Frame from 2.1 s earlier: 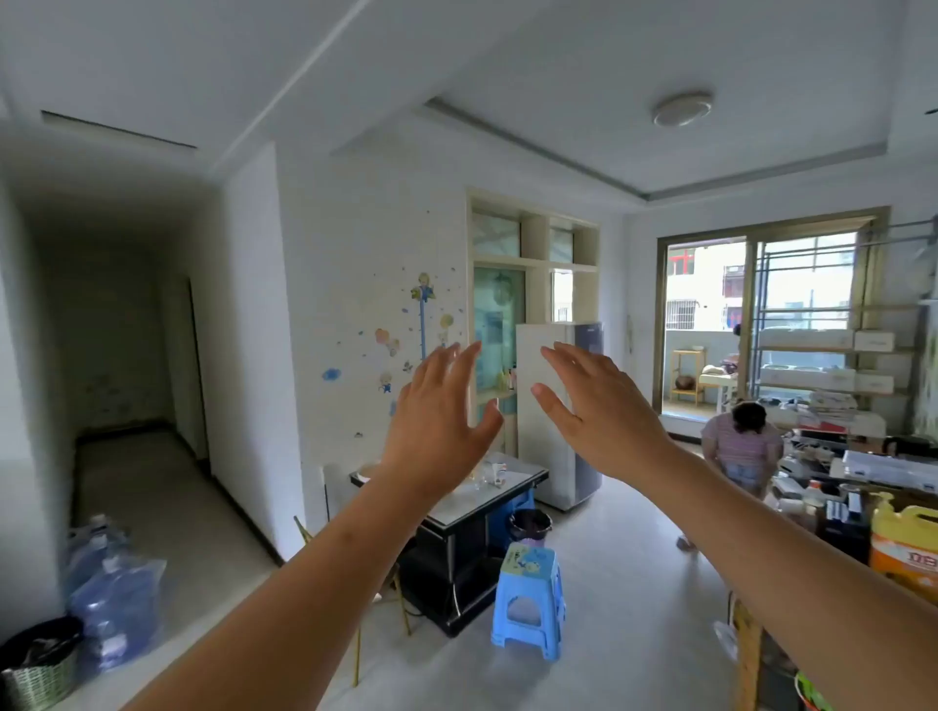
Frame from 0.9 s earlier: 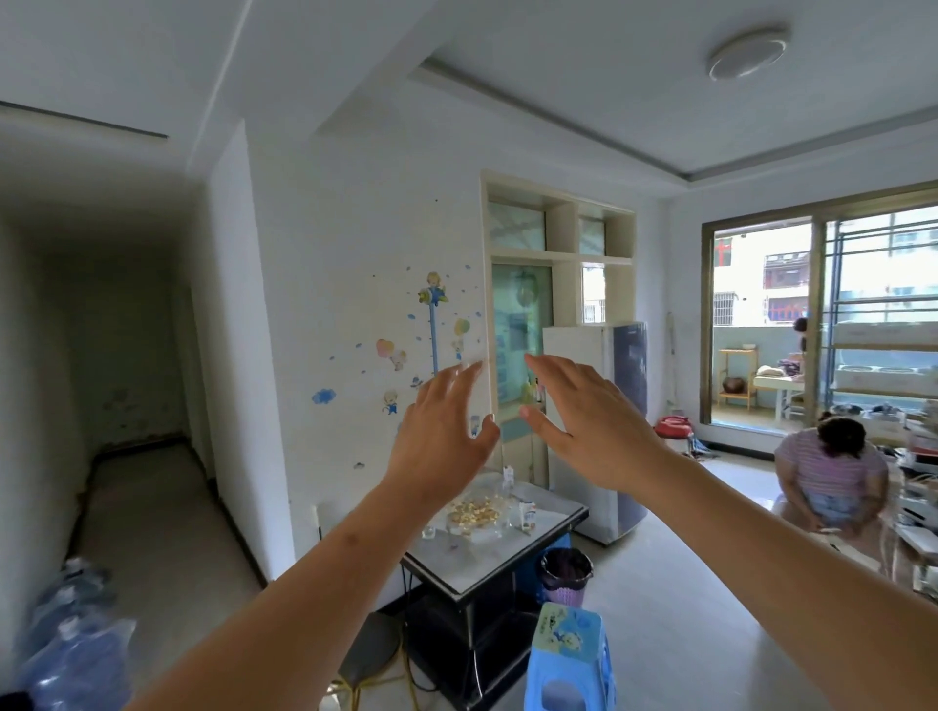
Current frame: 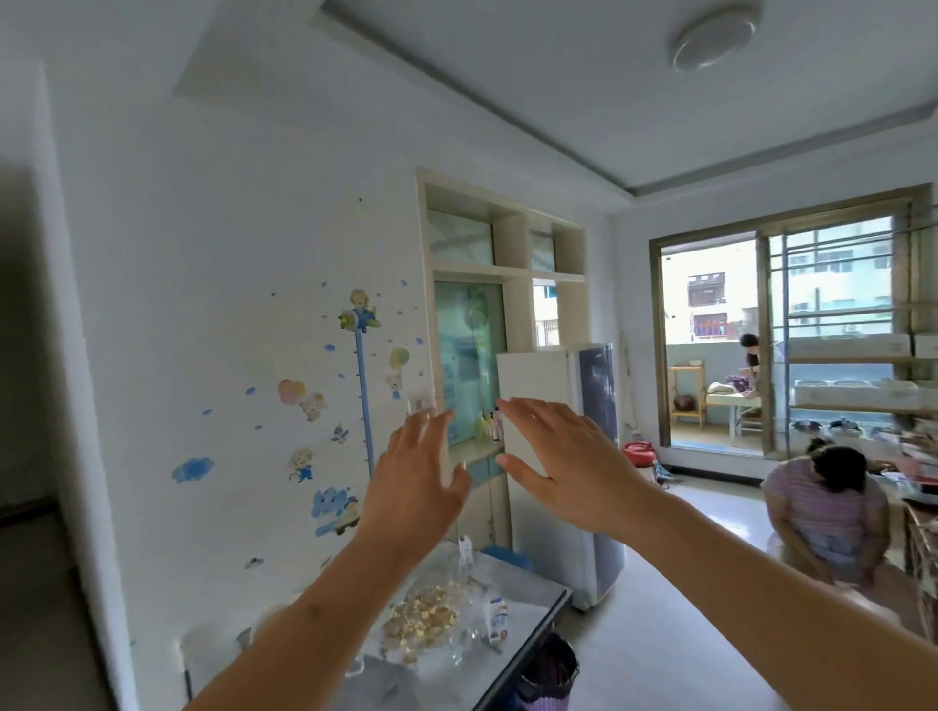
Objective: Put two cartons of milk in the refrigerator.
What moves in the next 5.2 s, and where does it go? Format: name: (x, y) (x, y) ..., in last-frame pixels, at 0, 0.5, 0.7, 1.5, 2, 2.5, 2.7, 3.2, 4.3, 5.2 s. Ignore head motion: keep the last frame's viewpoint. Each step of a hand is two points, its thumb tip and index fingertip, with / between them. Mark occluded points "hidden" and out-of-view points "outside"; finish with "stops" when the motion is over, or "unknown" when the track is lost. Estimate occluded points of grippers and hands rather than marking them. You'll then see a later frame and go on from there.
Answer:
white and blue milk carton: (495, 619) (495, 619) (495, 619) (495, 619) (495, 619) (495, 619) (495, 619) (492, 620) (475, 533) (450, 563)
left hand: (462, 461)/(452, 406) (508, 418)/(498, 384) (502, 417)/(493, 388) (458, 407)/(452, 393) (448, 450)/(439, 446) (462, 509)/(450, 511) (464, 537)/(452, 539) (474, 611)/(461, 614) (482, 517)/(476, 519) (460, 542)/(453, 540)
right hand: (499, 453)/(499, 393) (527, 406)/(522, 374) (521, 410)/(515, 383) (476, 425)/(470, 409) (475, 470)/(463, 460) (487, 518)/(471, 512) (488, 538)/(473, 533) (498, 595)/(486, 586) (475, 503)/(468, 502) (474, 539)/(457, 542)

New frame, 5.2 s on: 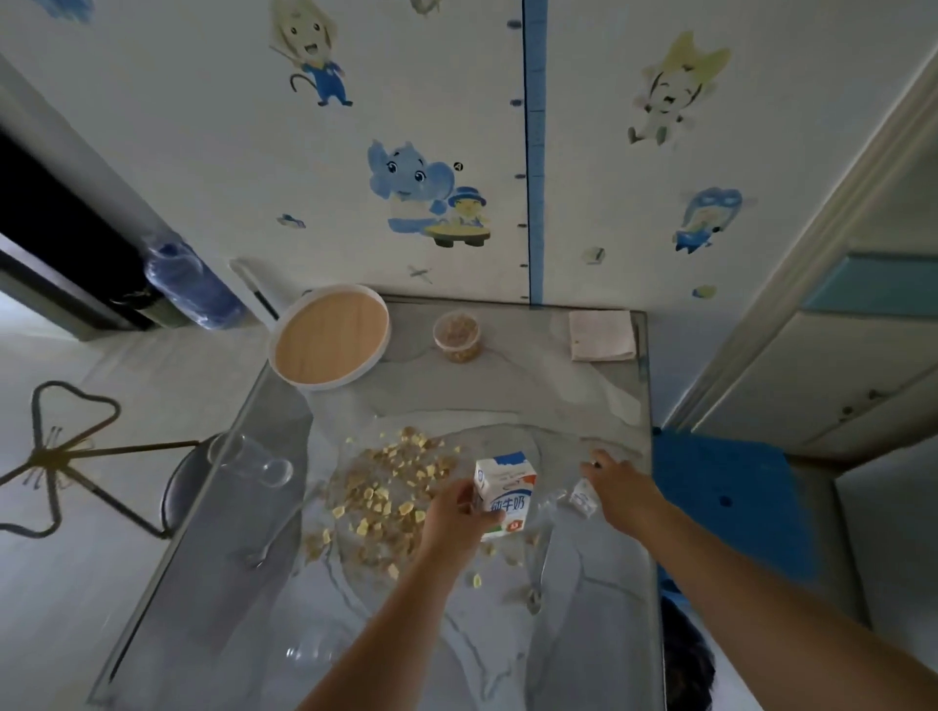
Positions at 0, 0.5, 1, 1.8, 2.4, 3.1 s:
white and blue milk carton: (506, 493) (502, 496) (471, 554) outside hidden hidden
white and blue milk carton: (585, 497) (597, 501) (581, 627) hidden hidden hidden
left hand: (501, 519)/(493, 497) (497, 525)/(489, 497) (464, 641)/(451, 592) unknown
right hand: (618, 501)/(585, 460) (600, 505)/(604, 482) (574, 610)/(574, 567) unknown

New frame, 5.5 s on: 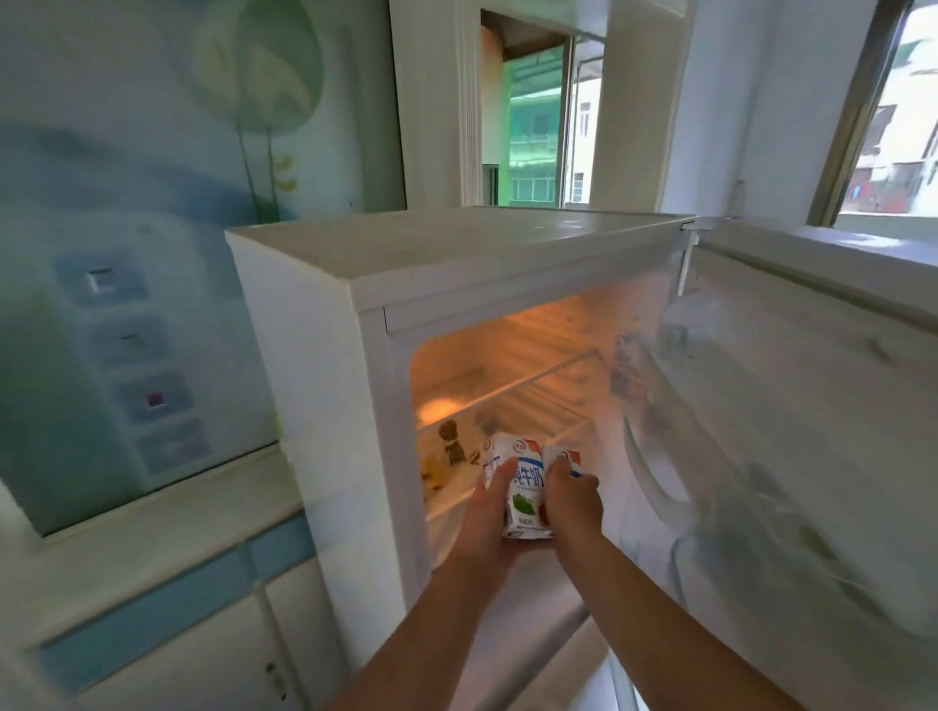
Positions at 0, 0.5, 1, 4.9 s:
white and blue milk carton: hidden hidden (488, 422) (496, 583)
white and blue milk carton: (563, 466) (538, 435) (520, 433) (548, 567)
dark blue upper refrigerator door: (799, 462) (799, 462) (799, 462) (756, 587)
right hand: (564, 457)/(567, 478) (557, 407)/(536, 431) (538, 403)/(528, 413) outside

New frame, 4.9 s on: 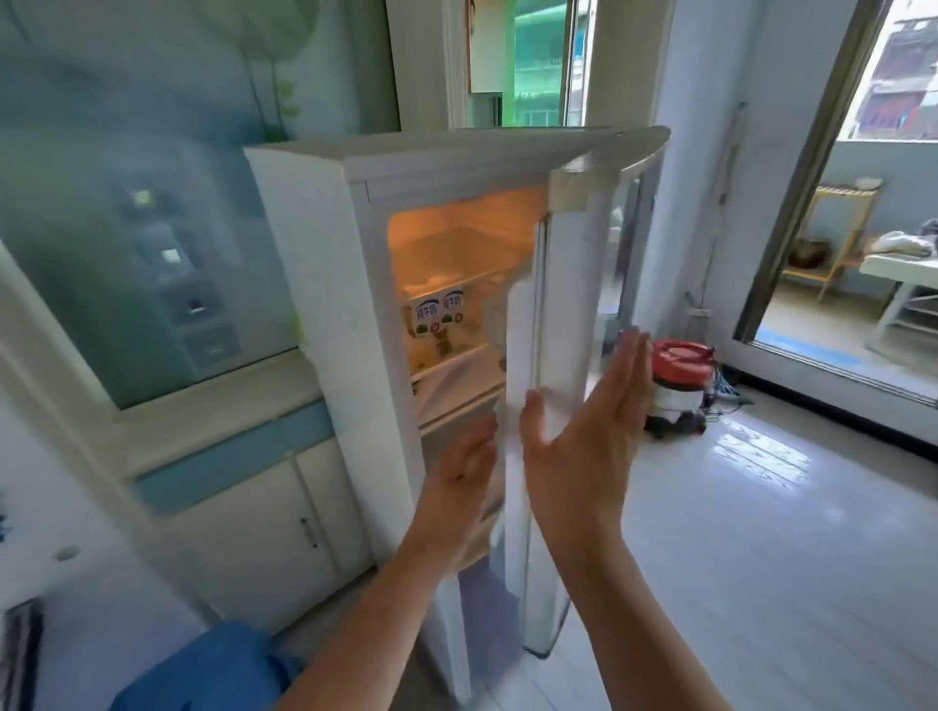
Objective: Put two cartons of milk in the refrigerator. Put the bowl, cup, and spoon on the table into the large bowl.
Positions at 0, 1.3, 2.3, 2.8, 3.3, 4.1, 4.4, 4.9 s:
dark blue upper refrigerator door: (589, 344) (422, 432) hidden hidden hidden hidden hidden hidden
left hand: (496, 442)/(509, 420) (133, 520)/(115, 481) unknown
right hand: (544, 394)/(640, 336) (230, 504)/(225, 457) outside outside outside outside outside outside

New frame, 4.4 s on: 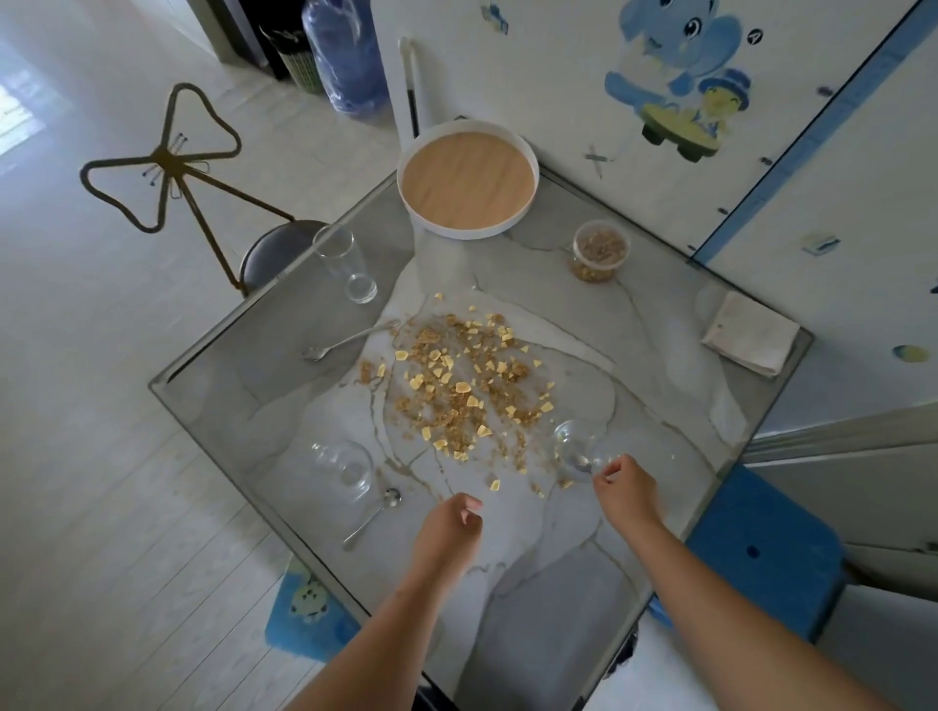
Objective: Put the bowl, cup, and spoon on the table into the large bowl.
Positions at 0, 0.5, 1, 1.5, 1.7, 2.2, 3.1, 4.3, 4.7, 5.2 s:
small clear glass cup: (344, 468) (344, 468) (344, 468) (344, 468) (344, 468) (344, 468) (413, 364) (439, 201) (429, 199) (429, 199)
short metal spoon: (372, 517) (383, 507) (393, 505) (355, 491) (343, 497) (349, 487) (403, 362) (436, 208) (426, 206) (426, 206)
left hand: (464, 513)/(480, 501) (365, 525)/(361, 519) (370, 540)/(373, 540) (347, 514)/(349, 520) (341, 520)/(344, 526) (323, 498)/(325, 509) (385, 370)/(387, 374) (451, 266)/(430, 233) (454, 267)/(429, 233) (459, 284)/(449, 257)
right hand: (600, 477)/(604, 478) (560, 533)/(555, 539) (442, 536)/(435, 536) (380, 512)/(371, 515) (374, 525)/(366, 529) (394, 526)/(383, 534) (426, 370)/(440, 364) (455, 196)/(455, 206) (463, 183)/(467, 212) (533, 308)/(531, 308)

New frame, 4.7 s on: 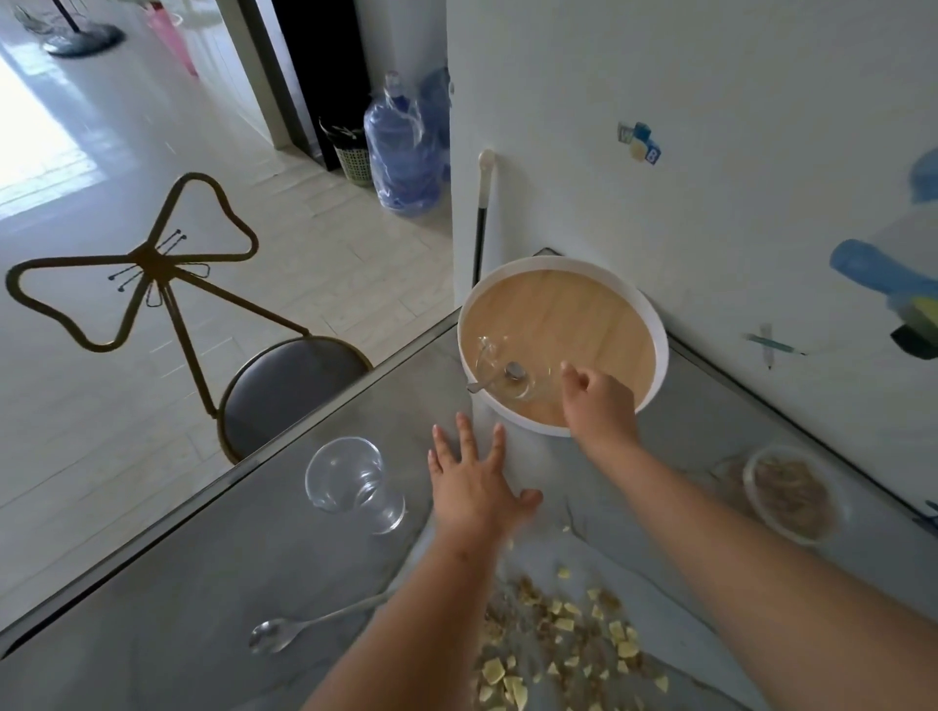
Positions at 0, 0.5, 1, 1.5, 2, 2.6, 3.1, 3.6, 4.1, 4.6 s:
small clear glass cup: outside outside outside outside (620, 389) (590, 379) (579, 409) (543, 453) (543, 453) hidden
short metal spoon: outside outside outside outside (611, 414) (576, 387) (570, 383) (540, 422) (540, 422) hidden
long metal spoon: (322, 617) (322, 617) (322, 617) (322, 617) (322, 617) (322, 617) (322, 617) (356, 607) (322, 621) (359, 477)
left hand: (533, 485)/(496, 418) (555, 550)/(536, 488) outside outside (531, 495)/(496, 451) (555, 520)/(512, 444) (541, 511)/(504, 456) (355, 614)/(350, 595) (304, 611)/(306, 611) (399, 510)/(292, 428)
right hand: (566, 361)/(567, 407) (720, 661)/(702, 641) outside outside (638, 403)/(624, 426) (606, 374)/(615, 401) (589, 422)/(590, 432) (365, 599)/(372, 575) (342, 631)/(334, 626) (391, 409)/(397, 421)

